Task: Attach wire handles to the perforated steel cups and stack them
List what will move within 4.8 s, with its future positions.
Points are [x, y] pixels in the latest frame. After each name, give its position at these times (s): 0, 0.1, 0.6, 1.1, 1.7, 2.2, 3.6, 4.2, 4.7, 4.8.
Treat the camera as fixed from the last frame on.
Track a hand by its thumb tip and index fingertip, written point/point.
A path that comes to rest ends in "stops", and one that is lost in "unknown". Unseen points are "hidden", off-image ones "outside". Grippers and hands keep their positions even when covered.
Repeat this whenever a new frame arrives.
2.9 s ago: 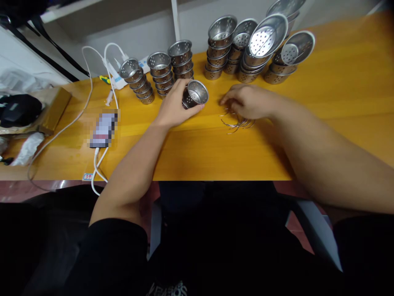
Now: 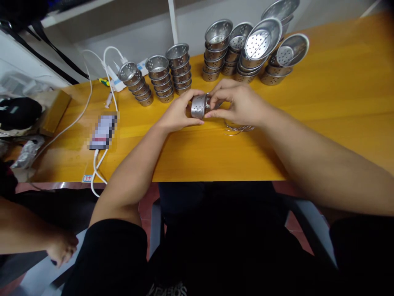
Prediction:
perforated steel cup: hidden hidden [211, 103] [207, 104] [204, 112] stops
perforated steel cup: [199, 107] [199, 106] [186, 91] [193, 94] [200, 99] [201, 100] [203, 100] hidden hidden hidden
perforated steel cup: [262, 39] [262, 39] [262, 39] [262, 39] [262, 39] [262, 39] [267, 34] [201, 82] [200, 92] [199, 93]
perforated steel cup: [251, 62] [251, 62] [251, 62] [251, 62] [251, 62] [251, 62] [252, 57] [193, 100] [190, 104] [190, 105]
left hand: [207, 129]/[203, 97] [207, 128]/[202, 96] [192, 98]/[187, 88] [196, 108]/[190, 84] [203, 110]/[199, 88] [203, 112]/[200, 90] [201, 113]/[196, 90] [206, 107]/[195, 60] [201, 115]/[198, 79] [203, 116]/[200, 80]
right hand: [199, 116]/[198, 107] [204, 116]/[204, 111] [222, 105]/[226, 99] [213, 106]/[212, 101] [206, 104]/[207, 96] [205, 106]/[207, 100] [258, 63]/[250, 57] [202, 102]/[201, 102] [206, 112]/[198, 101] [205, 113]/[199, 107]

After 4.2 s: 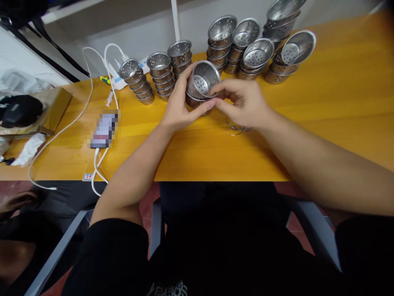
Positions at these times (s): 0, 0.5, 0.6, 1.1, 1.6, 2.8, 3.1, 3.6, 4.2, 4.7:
perforated steel cup: [204, 80] [202, 91] [201, 92] [205, 96] [203, 95] [192, 86] [197, 87] [207, 84] [208, 91] [208, 88]
perforated steel cup: [195, 98] [192, 103] [191, 104] [193, 105] [191, 105] [182, 98] [185, 99] [187, 100] [183, 99] [187, 93]
left hand: [209, 106]/[197, 58] [203, 114]/[200, 77] [204, 115]/[202, 78] [207, 119]/[207, 83] [206, 115]/[208, 79] [195, 105]/[190, 74] [198, 108]/[195, 76] [200, 108]/[197, 77] [194, 107]/[192, 81] [195, 112]/[182, 71]
right hand: [205, 100]/[203, 101] [208, 111]/[199, 100] [207, 112]/[201, 106] [210, 113]/[214, 108] [209, 115]/[214, 103] [225, 114]/[236, 105] [220, 100]/[218, 83] [210, 100]/[207, 94] [208, 101]/[201, 99] [209, 98]/[201, 95]

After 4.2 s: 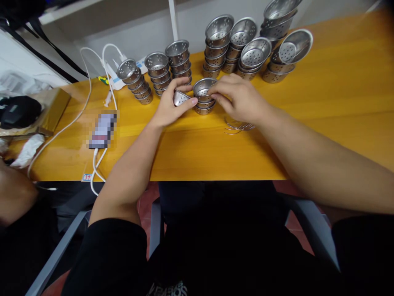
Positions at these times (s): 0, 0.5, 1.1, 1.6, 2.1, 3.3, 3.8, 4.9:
perforated steel cup: [205, 90] [206, 88] [205, 86] [207, 85] [207, 85] [207, 85] [202, 87] [198, 98]
perforated steel cup: [181, 99] [184, 93] [184, 87] [187, 87] [197, 91] [178, 79] [184, 74] [198, 84]
left hand: [192, 107]/[190, 81] [193, 112]/[180, 71] [193, 104]/[182, 68] [192, 108]/[180, 69] [202, 109]/[201, 74] [182, 91]/[178, 69] [186, 92]/[178, 62] [194, 102]/[190, 74]
right hand: [205, 100]/[199, 99] [206, 97]/[199, 95] [207, 93]/[200, 97] [208, 98]/[196, 83] [199, 109]/[191, 90] [225, 112]/[236, 105] [207, 103]/[202, 77] [206, 102]/[200, 85]

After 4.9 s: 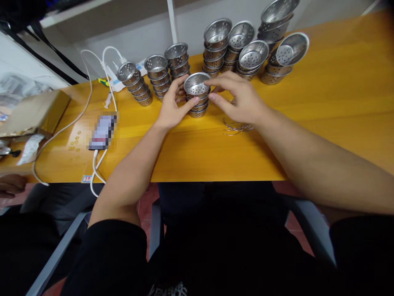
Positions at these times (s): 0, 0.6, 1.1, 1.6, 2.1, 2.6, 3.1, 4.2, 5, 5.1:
perforated steel cup: [254, 56] [254, 56] [253, 56] [244, 38] [199, 90] [196, 87] [195, 86] hidden [191, 69] [193, 71]
left hand: [193, 104]/[189, 75] [192, 102]/[179, 67] [193, 106]/[183, 72] [195, 101]/[177, 58] [205, 110]/[202, 69] [198, 103]/[201, 69] [198, 104]/[203, 70] unknown
right hand: [205, 104]/[199, 87] [220, 82]/[222, 65] [236, 70]/[243, 68] [236, 64]/[230, 65] [197, 117]/[191, 99] [200, 108]/[200, 97] [200, 103]/[200, 96] [199, 104]/[199, 62] [196, 102]/[201, 54] [197, 101]/[201, 55]

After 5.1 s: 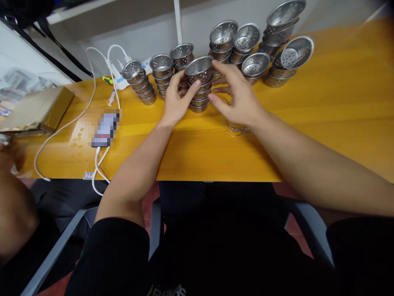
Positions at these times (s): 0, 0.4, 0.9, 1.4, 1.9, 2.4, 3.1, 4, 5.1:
perforated steel cup: [198, 109] [198, 109] [197, 104] [196, 101] [185, 91] [180, 92] stops
perforated steel cup: [199, 103] [199, 103] [197, 97] [197, 94] [185, 84] [180, 85] stops
perforated steel cup: [199, 96] [199, 96] [197, 91] [196, 87] [185, 78] [179, 78] stops
perforated steel cup: [201, 89] [201, 89] [197, 82] [195, 79] [185, 71] [178, 71] stops
perforated steel cup: [199, 71] [200, 72] [197, 68] [196, 65] [184, 60] [177, 59] [176, 58] stops
perforated steel cup: [255, 65] [255, 65] [255, 65] [255, 65] [255, 65] [255, 65] [255, 65] hidden [202, 98]
stack of perforated steel cups: [163, 76] [163, 76] [163, 76] [163, 76] [163, 76] [157, 78] stops
stack of perforated steel cups: [182, 58] [182, 58] [182, 58] [182, 58] [177, 48] [175, 45] stops
right hand: [201, 101]/[207, 56] [202, 100]/[201, 68] [199, 112]/[197, 71] [200, 118]/[196, 88] [200, 116]/[198, 89] [203, 112]/[203, 94] [224, 102]/[224, 101] unknown

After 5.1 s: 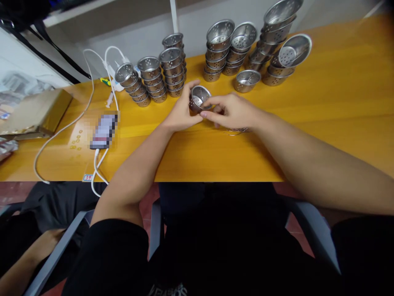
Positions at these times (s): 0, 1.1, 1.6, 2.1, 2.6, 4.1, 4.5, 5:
perforated steel cup: [199, 99] [199, 104] [191, 103] [192, 104] [193, 105] hidden hidden hidden
perforated steel cup: [247, 81] [247, 81] [247, 81] [247, 81] [246, 81] [198, 97] stops
left hand: [206, 115]/[201, 83] [203, 121]/[203, 94] [198, 114]/[191, 95] [193, 115]/[190, 96] [196, 117]/[192, 96] [210, 113]/[207, 85] stops
right hand: [197, 116]/[200, 115] [201, 117]/[208, 113] [213, 119]/[219, 116] [213, 113]/[208, 111] [237, 88]/[238, 84] [199, 112]/[197, 107] [200, 104]/[199, 96] [198, 107]/[209, 107]

